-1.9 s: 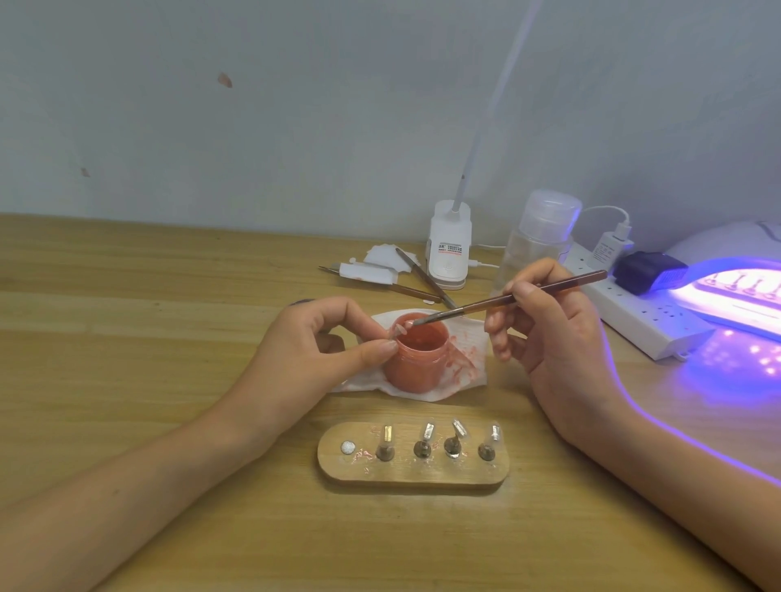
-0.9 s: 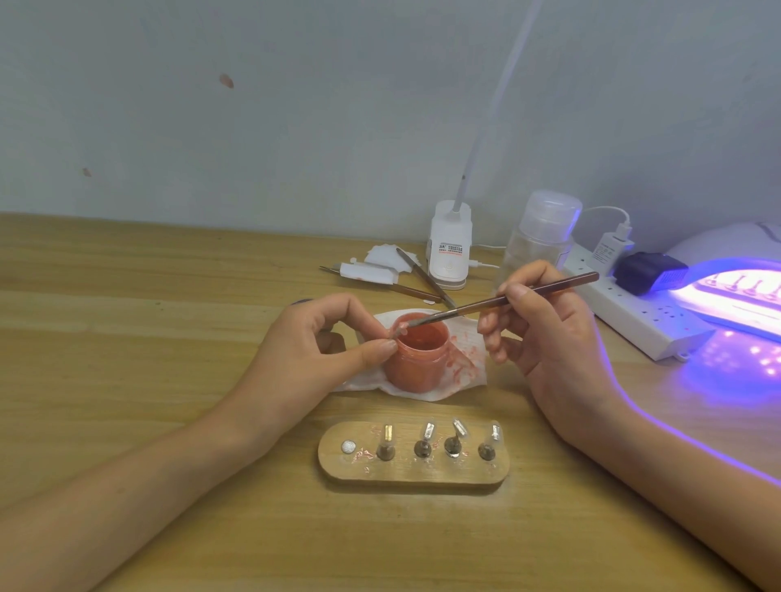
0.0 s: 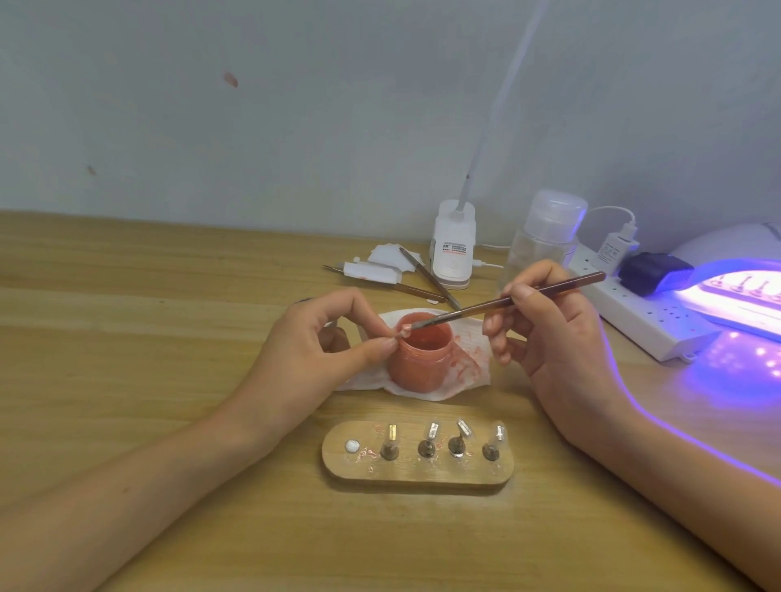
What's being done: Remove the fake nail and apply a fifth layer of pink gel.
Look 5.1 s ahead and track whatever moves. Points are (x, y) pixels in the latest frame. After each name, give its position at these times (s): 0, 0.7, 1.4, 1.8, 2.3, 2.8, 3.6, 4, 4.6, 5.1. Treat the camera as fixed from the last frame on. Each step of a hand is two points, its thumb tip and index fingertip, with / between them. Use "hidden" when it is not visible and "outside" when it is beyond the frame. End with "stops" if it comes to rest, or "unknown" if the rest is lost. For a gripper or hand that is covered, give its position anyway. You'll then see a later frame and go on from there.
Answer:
brown-handled gel brush: (504, 302) (504, 304) (508, 305) (507, 305) (555, 292) (570, 292) (513, 305) (516, 304) (487, 293) (522, 300)
small fake nail on metal holder: (402, 333) (403, 333) (403, 332) (403, 333) (402, 333) (390, 322) (355, 432) stops
fake nail on gold holder: (390, 443) (390, 443) (390, 443) (390, 443) (390, 443) (390, 443) (390, 443) (392, 442) (380, 333) (383, 314)
left hand: (395, 344)/(382, 346) (395, 343)/(382, 346) (398, 346)/(387, 347) (399, 345)/(389, 346) (398, 346)/(387, 347) (393, 336)/(383, 335) (362, 446)/(358, 441) (391, 454)/(390, 435) (400, 357)/(371, 344) (385, 325)/(377, 324)
right hand: (510, 284)/(513, 297) (505, 287)/(507, 300) (508, 286)/(513, 300) (511, 291)/(513, 303) (556, 279)/(568, 289) (574, 285)/(582, 287) (516, 288)/(531, 301) (520, 286)/(535, 300) (467, 291)/(478, 304) (523, 279)/(538, 299)

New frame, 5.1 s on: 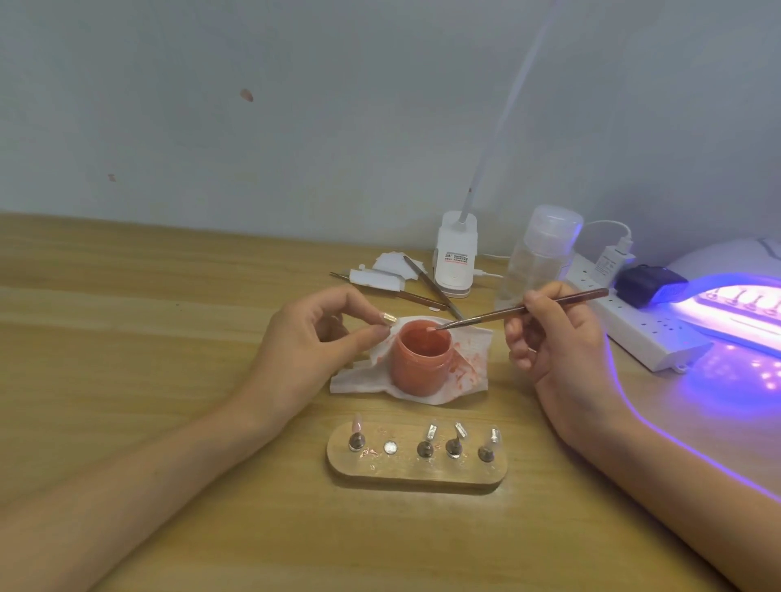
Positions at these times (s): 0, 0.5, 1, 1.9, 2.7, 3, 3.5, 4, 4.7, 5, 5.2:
brown-handled gel brush: (519, 310) (505, 311) (501, 313) (502, 316) (499, 312) (498, 313) (499, 311) (504, 311) (510, 313) stops
fake nail on gold holder: (387, 321) (399, 337) (401, 337) (401, 335) (400, 334) (400, 335) (400, 335) (401, 336) (386, 323) (387, 315) (390, 325)
left hand: (389, 332)/(381, 330) (399, 346)/(384, 342) (396, 346)/(384, 343) (401, 347)/(382, 343) (395, 342)/(383, 341) (395, 344)/(383, 341) (395, 342)/(383, 339) (397, 343)/(384, 341) (383, 333)/(382, 332) (393, 319)/(385, 324) (389, 329)/(384, 330)
right hand: (521, 290)/(533, 310) (513, 294)/(521, 310) (502, 295)/(510, 312) (504, 298)/(509, 313) (503, 294)/(507, 308) (505, 296)/(506, 311) (503, 292)/(505, 308) (508, 293)/(512, 308) (513, 299)/(519, 312) (518, 294)/(523, 308) (516, 291)/(524, 305)

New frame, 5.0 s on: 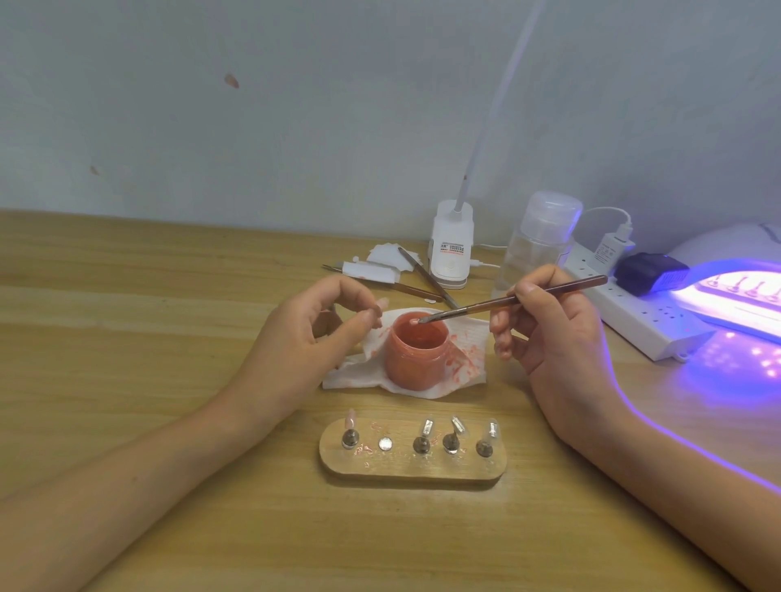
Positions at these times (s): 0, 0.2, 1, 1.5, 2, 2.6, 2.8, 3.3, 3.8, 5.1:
fake nail on gold holder: (379, 306) (383, 317) (395, 329) stops
left hand: (386, 310)/(377, 316) (382, 321)/(377, 322) (389, 334)/(383, 334) (387, 335)/(382, 336) (395, 340)/(380, 339) (392, 337)/(379, 340) (389, 336)/(380, 339) stops
right hand: (515, 282)/(521, 297) (514, 280)/(522, 294) (503, 284)/(510, 300) (504, 288)/(506, 300) (506, 284)/(508, 297) (502, 285)/(505, 298) (509, 281)/(515, 297) (505, 285)/(512, 301) (500, 288)/(505, 302) (501, 282)/(505, 300)

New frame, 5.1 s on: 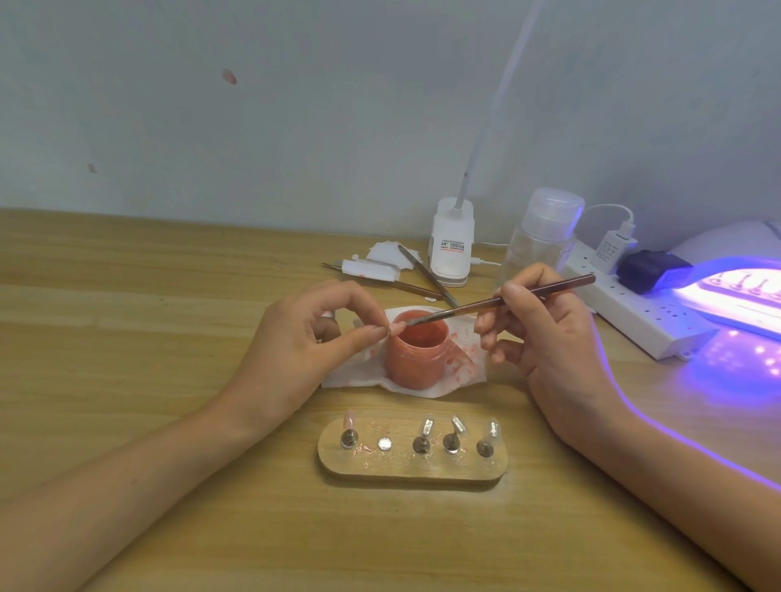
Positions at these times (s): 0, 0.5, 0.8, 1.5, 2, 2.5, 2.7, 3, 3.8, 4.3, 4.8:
brown-handled gel brush: (497, 302) (498, 300) (500, 301) (505, 303) (499, 302) (534, 300) (553, 295) (561, 305) (554, 301) stops
fake nail on gold holder: (395, 328) (395, 328) (394, 328) (393, 327) (394, 325) (394, 326) (395, 327) (394, 327) (399, 436) (383, 438) (375, 443)
left hand: (385, 334)/(380, 337) (387, 334)/(381, 338) (386, 330)/(380, 333) (388, 335)/(383, 337) (387, 330)/(382, 331) (389, 336)/(384, 337) (389, 339)/(384, 339) (387, 343)/(382, 341) (414, 439)/(398, 437) (391, 448)/(383, 444) (405, 453)/(414, 436)
right hand: (502, 280)/(506, 298) (501, 279)/(505, 298) (506, 281)/(508, 296) (502, 283)/(512, 297) (504, 283)/(506, 297) (535, 285)/(542, 299) (555, 281)/(562, 296) (548, 297)/(562, 290) (557, 292)/(565, 294) (559, 289)/(565, 291) (558, 286)/(563, 287)

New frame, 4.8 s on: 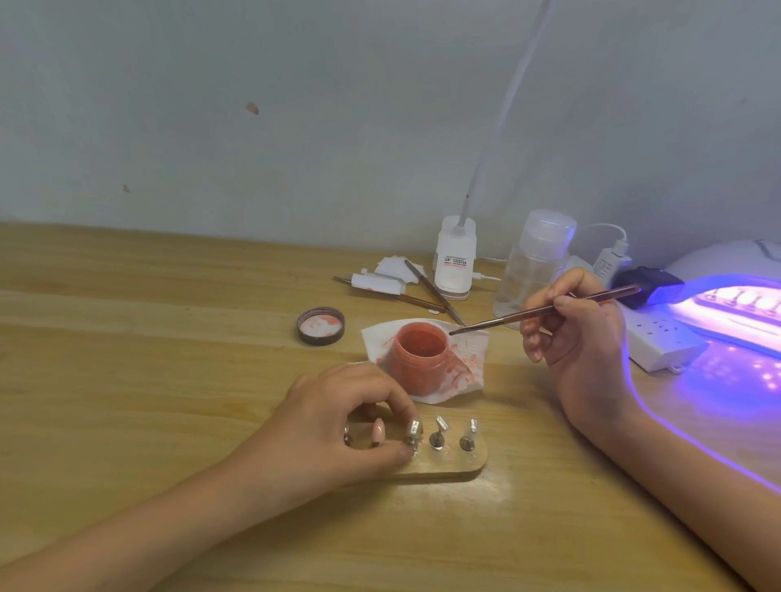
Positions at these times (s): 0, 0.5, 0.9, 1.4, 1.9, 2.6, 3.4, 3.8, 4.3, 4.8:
brown-handled gel brush: (543, 311) (516, 295) (483, 304) (501, 311) (492, 309) (492, 311) (495, 310) (491, 313) (491, 313) (497, 309)
fake nail on silver holder: (414, 435) (413, 449) (385, 327) (382, 321) (394, 339) stops
left hand: (406, 453)/(415, 437) (418, 455)/(410, 450) (405, 346)/(388, 334) (387, 330)/(383, 326) (391, 346)/(385, 340) stops
right hand: (549, 302)/(553, 303) (516, 276)/(522, 289) (467, 294)/(483, 308) (507, 292)/(516, 306) (505, 292)/(511, 309) (497, 290)/(507, 307) (502, 291)/(507, 307) (497, 293)/(503, 311) (498, 294)/(503, 309) (502, 290)/(510, 307)

